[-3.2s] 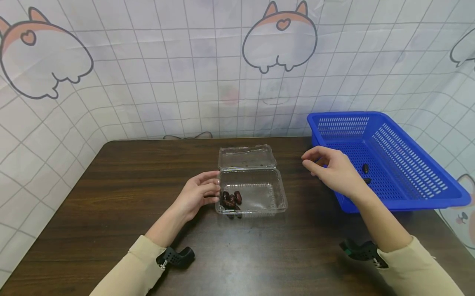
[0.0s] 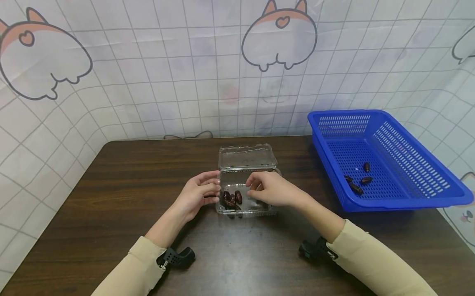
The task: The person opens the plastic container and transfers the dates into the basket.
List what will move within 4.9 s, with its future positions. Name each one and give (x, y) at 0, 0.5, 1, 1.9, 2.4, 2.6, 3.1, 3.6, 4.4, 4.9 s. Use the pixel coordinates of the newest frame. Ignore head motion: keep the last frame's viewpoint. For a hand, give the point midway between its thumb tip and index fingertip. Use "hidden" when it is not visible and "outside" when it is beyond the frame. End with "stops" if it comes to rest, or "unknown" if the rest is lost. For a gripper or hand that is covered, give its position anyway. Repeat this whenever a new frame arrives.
dark brown date: (238, 197) (238, 197) (238, 197) (238, 197) (238, 198) (238, 197) (239, 194) (241, 189) (251, 187) (253, 185)
right hand: (246, 189) (245, 192) (243, 195) (237, 195) (238, 195) (238, 195) (238, 191) (240, 188) (249, 185) (251, 184)

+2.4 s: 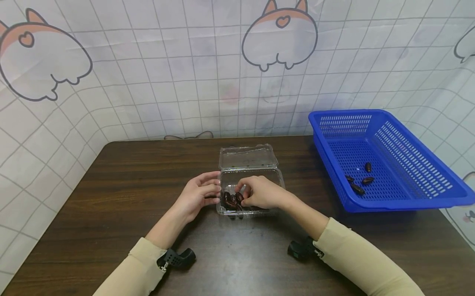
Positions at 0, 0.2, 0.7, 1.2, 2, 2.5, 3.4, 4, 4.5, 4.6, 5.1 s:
dark brown date: (239, 198) (239, 197) (239, 194) (241, 189) (252, 187) (254, 185) (262, 181) (271, 175) (278, 173) (280, 173) (289, 170)
right hand: (239, 196) (239, 195) (238, 192) (240, 188) (250, 186) (252, 185) (260, 180) (268, 175) (276, 173) (277, 173) (286, 170)

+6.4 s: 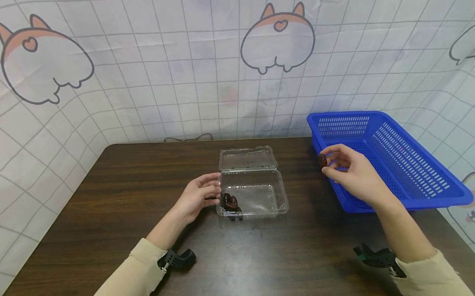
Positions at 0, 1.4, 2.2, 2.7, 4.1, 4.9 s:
dark brown date: (323, 161) (353, 159) hidden hidden hidden hidden
right hand: (316, 161) (347, 159) (353, 161) (340, 157) (266, 176) (242, 191)

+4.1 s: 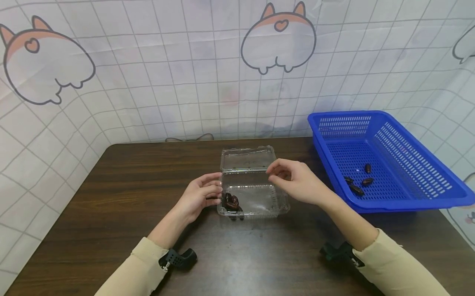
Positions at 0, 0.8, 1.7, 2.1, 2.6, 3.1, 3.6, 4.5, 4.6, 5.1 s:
dark brown date: (232, 206) (232, 206) (232, 206) (232, 205) (232, 203) (233, 197) (236, 192) (252, 182) (256, 180) (272, 173)
right hand: (266, 176) (242, 191) (231, 202) (231, 203) (233, 200) (234, 195) (237, 191) (252, 180) (254, 178) (270, 170)

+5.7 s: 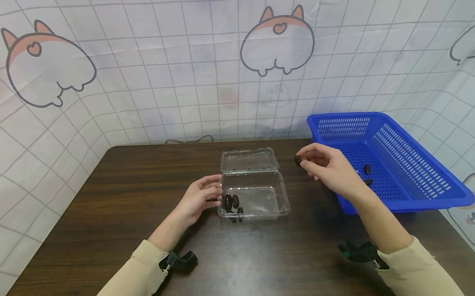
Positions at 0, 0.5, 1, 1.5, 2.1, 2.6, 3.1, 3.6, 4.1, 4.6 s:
dark brown date: (298, 160) (317, 156) (330, 155) (340, 156) hidden hidden hidden hidden hidden hidden
right hand: (295, 159) (312, 156) (327, 153) (337, 154) (342, 155) (328, 152) (303, 156) (281, 168) (258, 179) (240, 190)

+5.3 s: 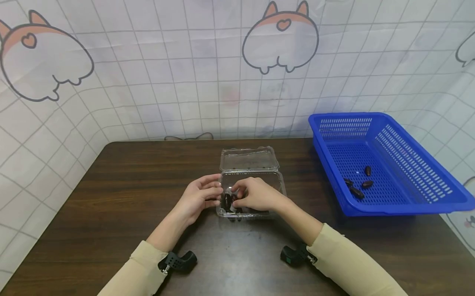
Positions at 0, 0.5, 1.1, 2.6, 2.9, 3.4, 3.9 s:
dark brown date: (235, 199) (235, 199) (236, 197) (253, 174) (260, 171) (274, 166) (291, 161)
right hand: (232, 196) (233, 198) (234, 196) (249, 174) (256, 171) (270, 166) (285, 161)

